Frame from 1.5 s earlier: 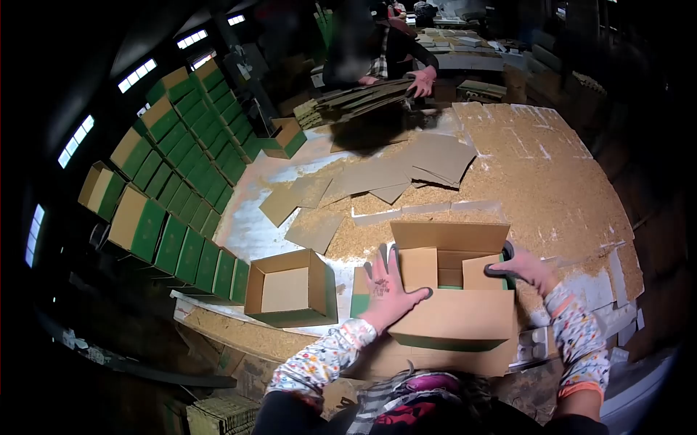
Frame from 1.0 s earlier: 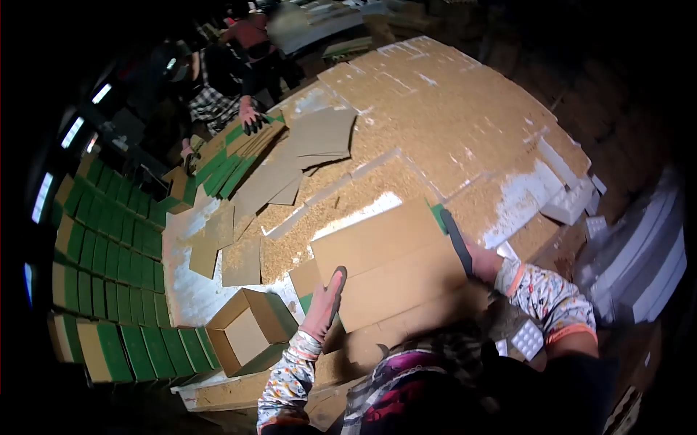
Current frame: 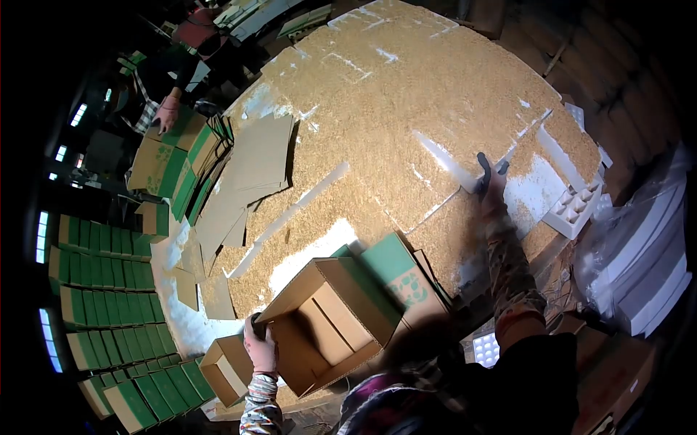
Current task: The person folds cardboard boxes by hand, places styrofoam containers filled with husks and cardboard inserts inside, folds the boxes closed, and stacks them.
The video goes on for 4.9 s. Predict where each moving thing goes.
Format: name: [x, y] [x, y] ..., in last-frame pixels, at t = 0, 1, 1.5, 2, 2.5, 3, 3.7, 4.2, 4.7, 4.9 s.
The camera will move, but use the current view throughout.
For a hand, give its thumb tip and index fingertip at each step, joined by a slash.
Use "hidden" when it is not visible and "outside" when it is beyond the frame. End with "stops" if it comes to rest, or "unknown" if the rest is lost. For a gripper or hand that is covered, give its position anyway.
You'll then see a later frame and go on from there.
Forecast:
green and brown cardboard box: [327, 324] [325, 325] [310, 328] [323, 311] [336, 312] [269, 350] [220, 377] stops
green and brown cardboard box: [405, 281] [405, 281] [405, 281] [405, 281] [405, 281] [405, 281] [301, 351] [295, 373] [308, 352] [316, 351]
white foam tray of husks: [468, 141] [311, 326] [313, 323] [313, 323] hidden hidden hidden hidden hidden hidden
flat cardboard insert: [223, 212] [223, 212] [199, 248] [308, 315] [339, 309] [259, 362] [213, 387] stops
left hand: [268, 326]/[257, 315] [236, 274]/[243, 267] [210, 277]/[203, 271] [337, 363]/[329, 342] [298, 329]/[290, 320] [220, 418]/[216, 409] [287, 384]/[276, 376] [220, 370]/[228, 363] [307, 408]/[277, 370] [293, 366]/[252, 343]
right hand: [487, 158]/[493, 155] [359, 322]/[359, 289] [350, 323]/[343, 287] [346, 331]/[349, 299] [361, 279]/[359, 259] [291, 341]/[289, 332] [337, 336]/[345, 313] [371, 327]/[395, 300] [332, 311]/[350, 257] [301, 326]/[317, 284]

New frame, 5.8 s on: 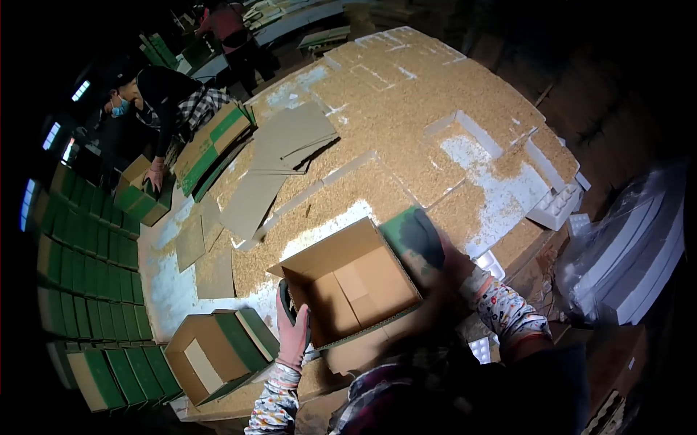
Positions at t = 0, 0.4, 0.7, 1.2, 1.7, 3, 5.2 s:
green and brown cardboard box: [348, 283] [339, 325] [340, 308] [389, 259] [337, 279] [194, 359] [194, 359]
green and brown cardboard box: [408, 239] [408, 239] [408, 239] [408, 239] [408, 239] [408, 239] [377, 270]
white foam tray of husks: [414, 172] [416, 157] [430, 160] [340, 261] [362, 268] hidden hidden
flat cardboard insert: [215, 275] [215, 275] [215, 275] [215, 275] [210, 275] [181, 371] [181, 371]
left hand: [305, 307]/[283, 285] [306, 325]/[285, 311] [304, 324]/[281, 313] [293, 283]/[298, 266] [229, 276]/[221, 279] [278, 265]/[274, 248] [304, 308]/[292, 310]
right hand: [418, 222]/[407, 227] [433, 177]/[455, 180] [454, 187]/[455, 175] [393, 233]/[381, 214] [397, 241]/[400, 227] [422, 211]/[405, 200] [420, 215]/[421, 193]

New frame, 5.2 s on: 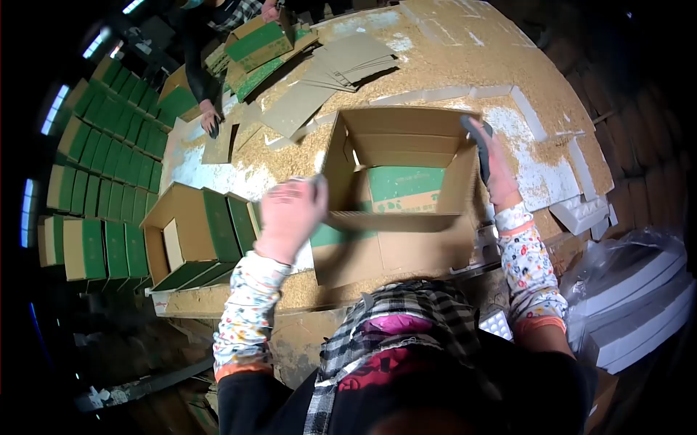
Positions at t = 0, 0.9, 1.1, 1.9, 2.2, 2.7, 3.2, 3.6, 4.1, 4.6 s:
green and brown cardboard box: [401, 169] [395, 192] [411, 191] [383, 217] [380, 218] [397, 176] [409, 182] [395, 173] [395, 173] [397, 180]
white foam tray of husks: [544, 103] [544, 103] [544, 103] [545, 95] [546, 101] [438, 124] [398, 179] [364, 165] hidden hidden
flat cardboard insert: [296, 109] [296, 109] [296, 109] [296, 109] [296, 109] [296, 109] [296, 104] [353, 97] [399, 184] [397, 188]
left hand: [319, 185]/[306, 187] [345, 194]/[351, 192] [338, 243]/[335, 216] [337, 184]/[330, 160] [334, 185]/[328, 159] [336, 132]/[348, 131] [303, 126]/[290, 113] [311, 142]/[314, 134] [372, 214]/[376, 190] [368, 180]/[343, 180]
right hand: [455, 133]/[461, 119] [451, 196]/[449, 171] [472, 166]/[456, 159] [550, 114]/[560, 132] [539, 135]/[551, 132] [513, 161]/[505, 134] [447, 185]/[455, 166] [442, 150]/[456, 120] [420, 172]/[414, 161] [429, 168]/[429, 153]

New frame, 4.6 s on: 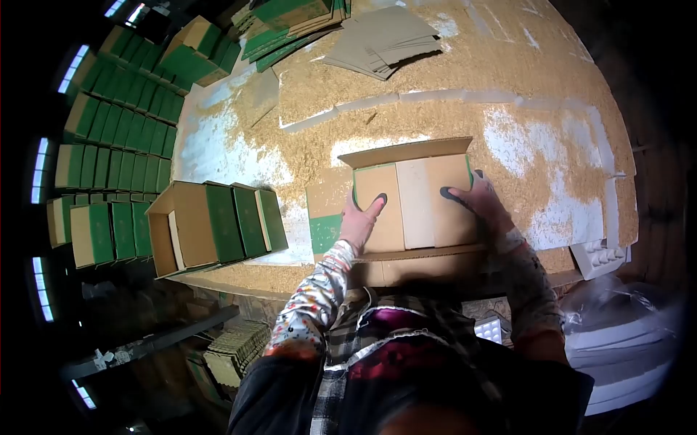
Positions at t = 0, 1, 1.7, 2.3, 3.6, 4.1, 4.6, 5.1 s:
green and brown cardboard box: [414, 203] [166, 224] stops
green and brown cardboard box: [329, 217] [329, 217] [400, 244] [408, 224] [408, 231] [369, 233] [376, 233] [430, 210]
white foam tray of husks: [619, 209] [619, 209] [619, 209] [619, 209] [619, 209] [619, 209] [622, 211] [538, 196]
flat cardboard insert: [415, 203] [142, 242] stops
left hand: [382, 200]/[356, 190] [170, 273]/[177, 265] [291, 277]/[285, 247] [392, 300]/[390, 269] [337, 257]/[341, 237] [328, 208]/[324, 177] [349, 205]/[331, 177] [365, 166]/[366, 153]
right hand: [452, 196]/[456, 175] [198, 230]/[207, 216] [530, 242]/[533, 226] [437, 190]/[479, 149] [471, 222]/[479, 192] [609, 232]/[611, 242] [620, 235]/[618, 232] [571, 266]/[575, 247]

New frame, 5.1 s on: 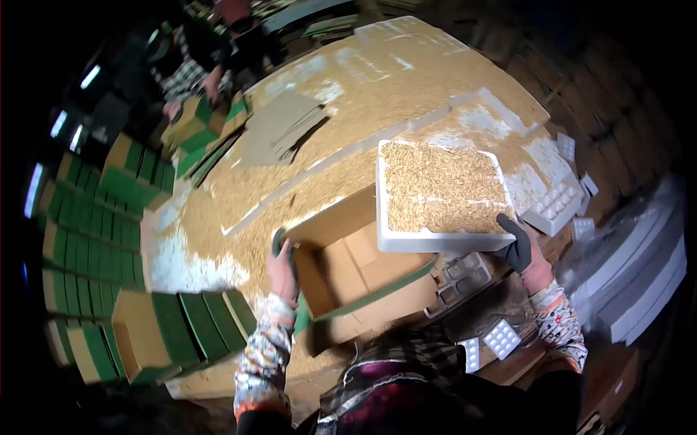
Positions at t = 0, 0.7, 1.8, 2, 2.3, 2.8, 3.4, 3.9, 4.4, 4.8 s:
green and brown cardboard box: [359, 256] [356, 249] [355, 253] [355, 253] [357, 260] [157, 274] [130, 329] stops
green and brown cardboard box: [365, 315] [365, 315] [365, 315] [365, 315] [365, 315] [365, 315] [313, 305] [315, 299] [325, 286] [310, 297]
white foam tray of husks: [444, 196] [359, 254] hidden hidden hidden hidden hidden hidden hidden hidden
flat cardboard insert: hidden [266, 134] [353, 257] [359, 252] [358, 260] [126, 243] hidden hidden hidden hidden
left hand: [287, 242]/[286, 231] [290, 148]/[285, 143] [350, 289]/[341, 270] [293, 269]/[287, 259] [327, 267]/[317, 267] [138, 398]/[134, 387] [257, 358]/[252, 355] [250, 315]/[253, 305] [340, 351]/[342, 318] [297, 298]/[250, 286]
right hand: [502, 234]/[496, 217] [390, 249]/[397, 226] [378, 231]/[374, 207] [424, 201]/[412, 186] [391, 237]/[385, 217] [206, 300]/[198, 258] [347, 251]/[365, 229] [449, 207]/[446, 195] [341, 237]/[367, 191] [342, 260]/[336, 219]

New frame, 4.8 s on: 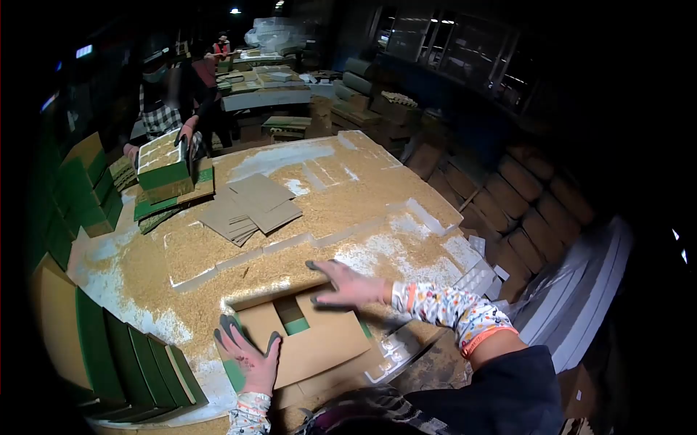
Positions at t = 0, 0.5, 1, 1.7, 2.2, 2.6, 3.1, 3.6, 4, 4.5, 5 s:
green and brown cardboard box: [300, 332] [306, 325] [295, 352] [296, 349] [308, 312] [305, 314] [309, 311] [305, 341] [305, 341] [310, 308] [205, 294]
white foam tray of husks: [436, 207] [436, 207] [436, 207] [424, 216] [331, 272] [303, 311] [300, 308] [284, 341] hidden hidden hidden
flat cardboard insert: hidden hidden hidden hidden hidden hidden [229, 214] [298, 289] [310, 319] [309, 314] [214, 246]
left hand: [273, 344]/[230, 324] [274, 381]/[267, 357] [252, 329]/[243, 306] [257, 323]/[245, 299] [252, 283]/[252, 278] [237, 264]/[234, 264] [227, 226]/[224, 223] [348, 339]/[344, 320] [323, 333]/[311, 313] [285, 313]/[268, 320] unknown
right hand: [325, 304]/[317, 275] [352, 297]/[345, 281] [407, 239]/[408, 239] [432, 235]/[427, 235] [383, 266]/[372, 261] [347, 305]/[344, 291] [341, 300]/[347, 279] [342, 281]/[337, 269] [328, 316]/[320, 292] [335, 292]/[325, 283] [293, 297]/[285, 266]

